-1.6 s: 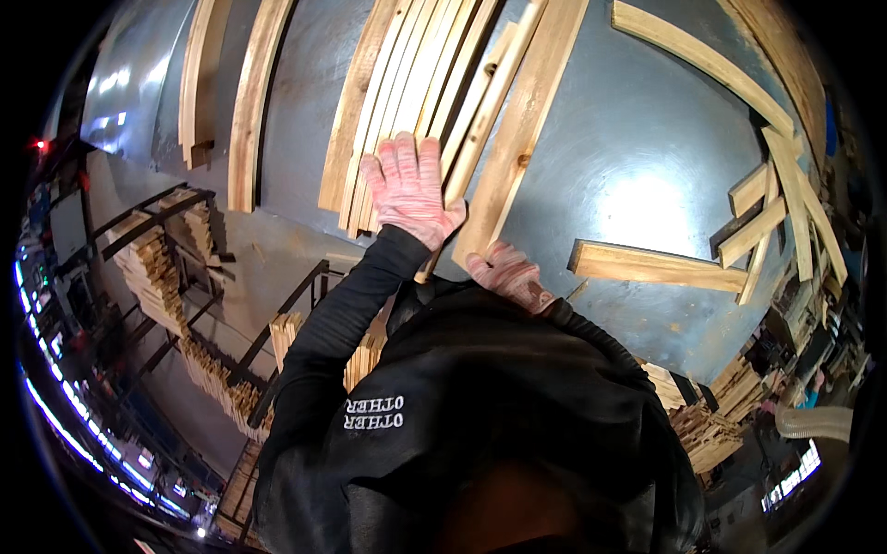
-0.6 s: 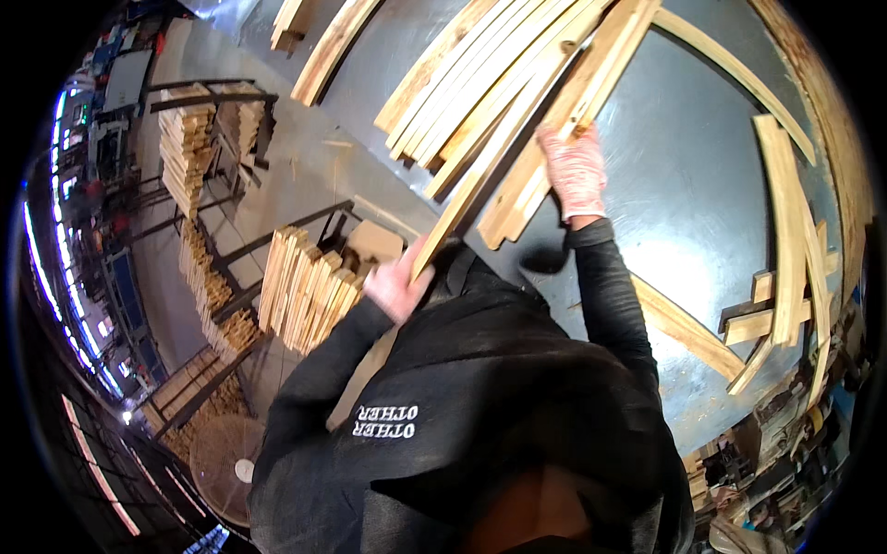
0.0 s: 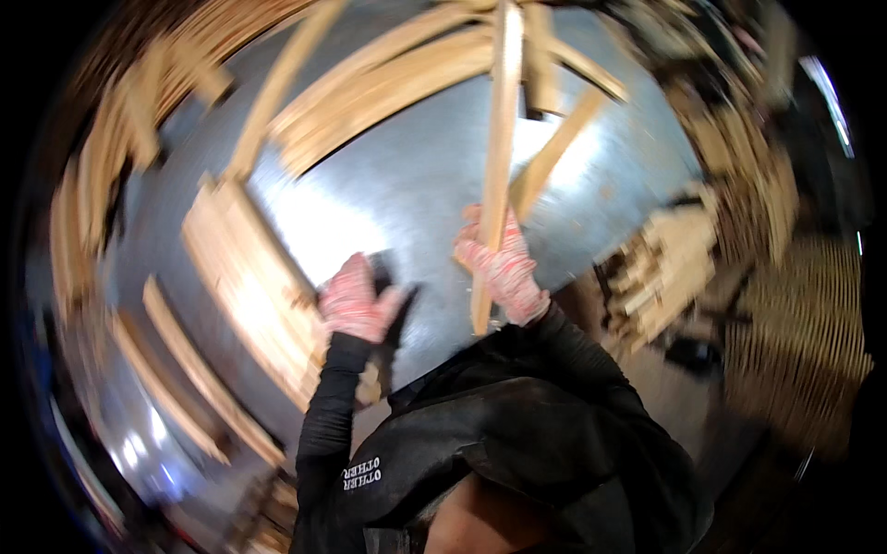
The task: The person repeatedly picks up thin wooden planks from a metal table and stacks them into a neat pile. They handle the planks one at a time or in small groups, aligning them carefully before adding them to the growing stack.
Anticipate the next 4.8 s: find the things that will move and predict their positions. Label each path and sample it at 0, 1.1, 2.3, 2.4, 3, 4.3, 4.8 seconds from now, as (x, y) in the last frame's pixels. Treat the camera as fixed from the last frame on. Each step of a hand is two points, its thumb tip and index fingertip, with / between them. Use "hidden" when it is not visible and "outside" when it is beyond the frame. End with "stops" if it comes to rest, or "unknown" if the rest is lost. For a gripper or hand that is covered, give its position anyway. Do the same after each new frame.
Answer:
long knotted wooden plank: (499, 159) (680, 282) hidden hidden hidden hidden hidden
flat wooden plank: (554, 150) (521, 150) (299, 85) (290, 74) (329, 82) (363, 204) (350, 174)
small bunch of wooden planks: (381, 90) (381, 90) (391, 72) (390, 82) (487, 152) (534, 186) (436, 119)
left hand: (402, 303)/(372, 276) (461, 226)/(438, 184) (341, 135)/(306, 147) (308, 100)/(279, 108) (334, 85)/(324, 93) (380, 239)/(369, 229) (425, 198)/(377, 193)
right hand: (464, 248)/(488, 195) (675, 289)/(677, 306) (395, 49)/(401, 31) (400, 57)/(411, 37) (507, 128)/(495, 97) (554, 195)/(510, 161) (425, 54)/(391, 77)

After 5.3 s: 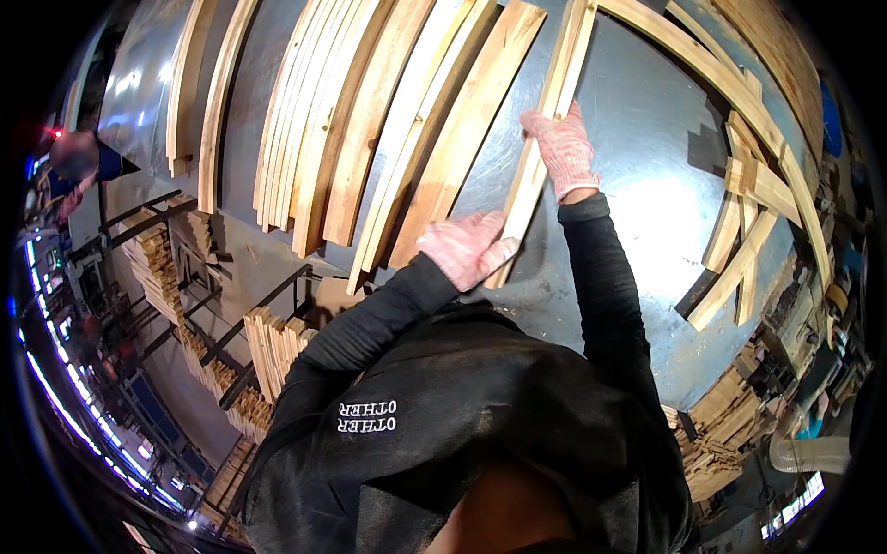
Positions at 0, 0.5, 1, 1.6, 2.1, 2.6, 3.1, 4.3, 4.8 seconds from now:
large stack of wooden planks: (319, 111) (319, 111) (319, 111) (319, 111) (319, 111) (319, 111) (348, 97) (347, 60) (336, 95)
narrow bundle of yellowish planks: (219, 97) (219, 97) (219, 97) (232, 93) (254, 89) (226, 89) (233, 78) stops
flat wooden plank: (416, 125) (428, 86) (430, 122) hidden hidden hidden hidden hidden hidden
small bunch of wooden planks: (543, 138) (521, 134) (487, 125) (454, 105) (459, 100) (456, 112) (415, 115) hidden hidden
wide wooden plank: hidden hidden hidden hidden hidden hidden hidden (654, 26) (580, 19)
pair of pale wooden planks: hidden hidden hidden hidden hidden hidden hidden (729, 42) (653, 27)
left hand: (502, 238)/(479, 205) (407, 187)/(370, 140) (423, 191)/(394, 145) (229, 127)/(218, 114) (259, 125)/(228, 104) (253, 97)/(225, 76) (325, 101)/(297, 87) (336, 124)/(357, 107) (614, 37)/(615, 39)
right hand: (524, 112)/(558, 100) (507, 121)/(521, 114) (468, 111)/(476, 111) (435, 126)/(491, 79) (447, 126)/(493, 80) (441, 123)/(498, 80) (415, 111)/(446, 84) (742, 53)/(768, 63) (696, 55)/(708, 62)

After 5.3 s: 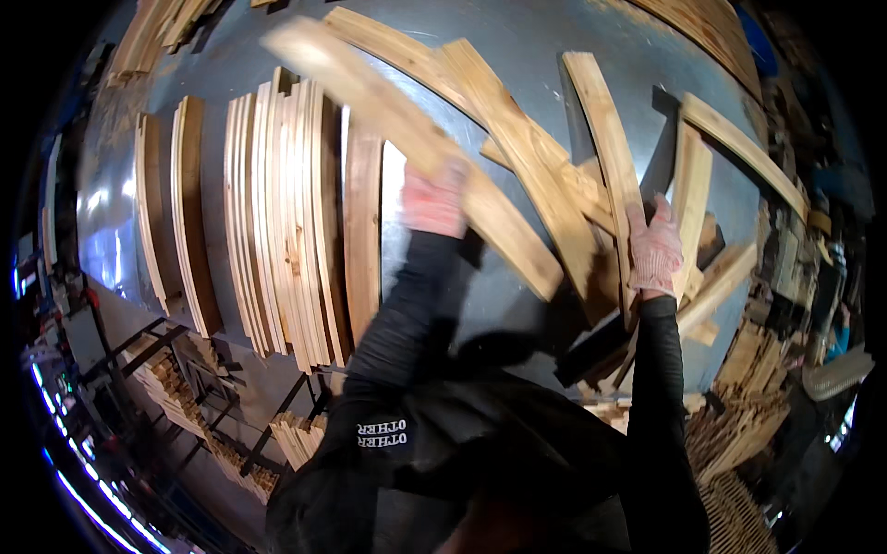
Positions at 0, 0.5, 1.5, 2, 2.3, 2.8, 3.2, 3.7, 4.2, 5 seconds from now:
large stack of wooden planks: (284, 222) (284, 222) (284, 222) (284, 222) (284, 222) (284, 222) (284, 222) (314, 236) (328, 216) (313, 227)
wide wooden plank: (423, 152) (416, 230) (478, 247) (440, 235) (436, 214) (398, 225) (411, 241) hidden hidden hidden
pair of pale wooden planks: (610, 159) (616, 191) (616, 191) (599, 267) (475, 231) (456, 239) (450, 226) hidden hidden hidden
long pale wooden plank: hidden hidden hidden hidden hidden hidden hidden hidden (308, 202) (287, 188)
left hand: (458, 159)/(431, 144) (415, 226)/(420, 220) (471, 234)/(471, 230) (450, 238)/(439, 217) (463, 216)/(393, 194) (425, 262)/(374, 227) (391, 270)/(351, 243) (238, 237)/(216, 238) (271, 194)/(252, 173) (270, 95)/(276, 47)
right hand: (624, 207)/(644, 196) (433, 291)/(453, 240) (527, 302)/(562, 272) (614, 314)/(586, 269) (469, 268)/(482, 234) (458, 281)/(473, 249) (421, 276)/(476, 223) (370, 281)/(410, 229) (395, 159)/(439, 132) (383, 264)/(418, 222)

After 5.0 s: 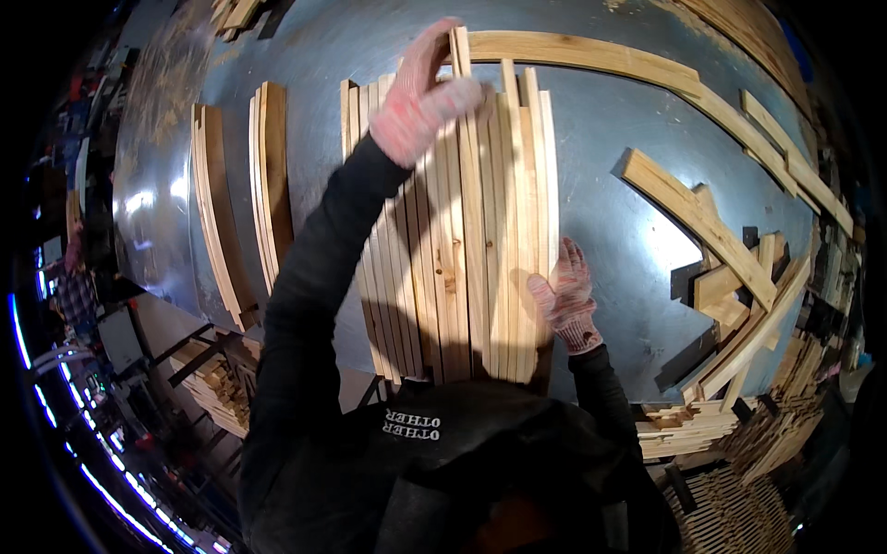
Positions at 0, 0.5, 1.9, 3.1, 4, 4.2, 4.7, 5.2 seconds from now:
large stack of wooden planks: (455, 235) (427, 262) (495, 188) (212, 189) (443, 223) (444, 215) (421, 211) (417, 212)
narrow bundle of yellowish planks: (270, 180) (270, 180) (270, 180) (270, 180) (317, 210) (345, 219) (398, 164) (403, 154)
long pale wooden plank: (471, 194) (614, 242) hidden hidden hidden hidden hidden hidden
left hand: (462, 80)/(447, 25) (653, 144)/(644, 108) (406, 128)/(368, 98) (220, 107)/(218, 35) (285, 242)/(286, 246) (318, 270)/(311, 266) (387, 301)/(316, 265) (386, 301)/(320, 263)
right hand: (527, 277)/(558, 235) (541, 366)/(540, 340) (694, 445)/(710, 431) (762, 83)/outside (507, 266)/(555, 205) (483, 275)/(525, 215) (476, 27)/outside (472, 34)/(482, 3)

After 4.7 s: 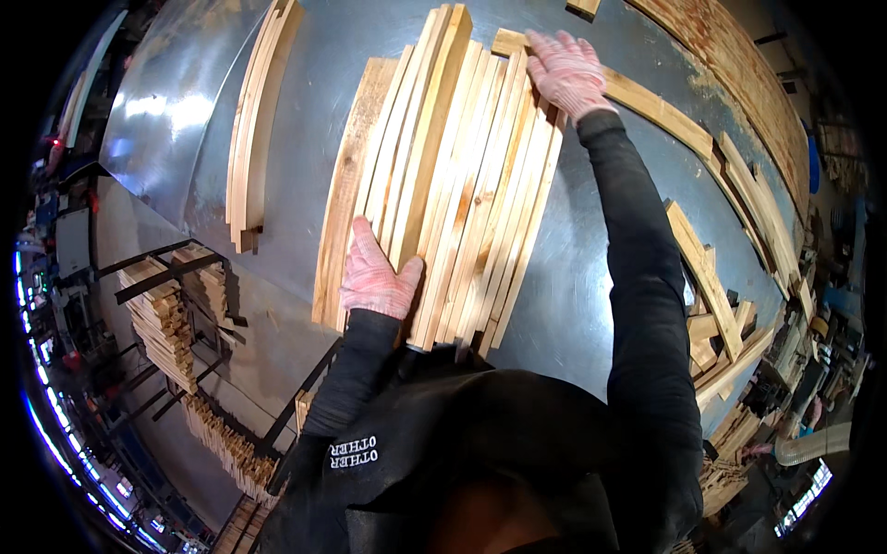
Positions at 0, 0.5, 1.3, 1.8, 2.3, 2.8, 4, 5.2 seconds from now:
large stack of wooden planks: (457, 194) (455, 194) (454, 168) (469, 179) (456, 177) (448, 180) (448, 183) (355, 138)
narrow bundle of yellowish planks: (423, 152) (421, 140) (438, 120) (443, 131) (430, 144) (416, 167) (416, 194) hidden
narrow bundle of pinkish planks: (258, 118) (258, 118) (258, 118) (258, 118) (258, 118) (258, 118) (258, 118) (201, 89)
thin wooden plank: (496, 187) (496, 187) (516, 157) hidden hidden hidden hidden hidden
left hand: (412, 264)/(356, 221) (413, 263)/(361, 220) (422, 229)/(371, 183) (425, 227)/(378, 184) (421, 254)/(376, 206) (428, 256)/(380, 205) (373, 234)/(332, 205) (202, 132)/(180, 122)
right hand: (533, 59)/(542, 29) (526, 62)/(539, 39) (512, 112)/(568, 78) (716, 39)/(727, 26) (486, 189)/(562, 165) (493, 196)/(557, 179) (510, 205)/(548, 186) (392, 156)/(435, 132)

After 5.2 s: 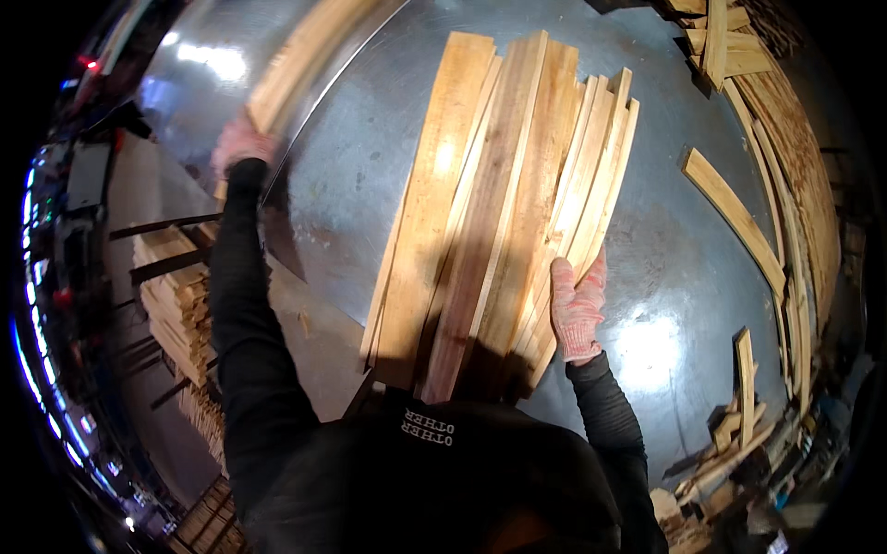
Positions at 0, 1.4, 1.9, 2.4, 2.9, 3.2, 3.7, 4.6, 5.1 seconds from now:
large stack of wooden planks: (499, 215) (339, 125) (335, 130) (337, 124) (392, 118) stops
narrow bundle of pinkish planks: (291, 76) (228, 59) (228, 59) (228, 59) (228, 59) (228, 59) hidden hidden hidden
bunch of tan wooden planks: hidden hidden (765, 59) (765, 59) (752, 94) (754, 127) (797, 343) (795, 411) (801, 407)
left hand: (277, 134)/(247, 111) (355, 147)/(313, 76) (321, 128)/(289, 76) (292, 172)/(255, 111) (605, 328)/(602, 289) (605, 295)/(595, 269) (685, 261)/(669, 241) (693, 367)/(688, 352) (700, 355)/(695, 349)
right hand: (560, 266)/(599, 247) (354, 176)/(407, 133) (344, 222)/(401, 175) (481, 205)/(501, 158) (732, 119)/(756, 92) (713, 112)/(710, 104) (725, 268)/(740, 248) (758, 332)/(745, 322) (706, 364)/(719, 336)

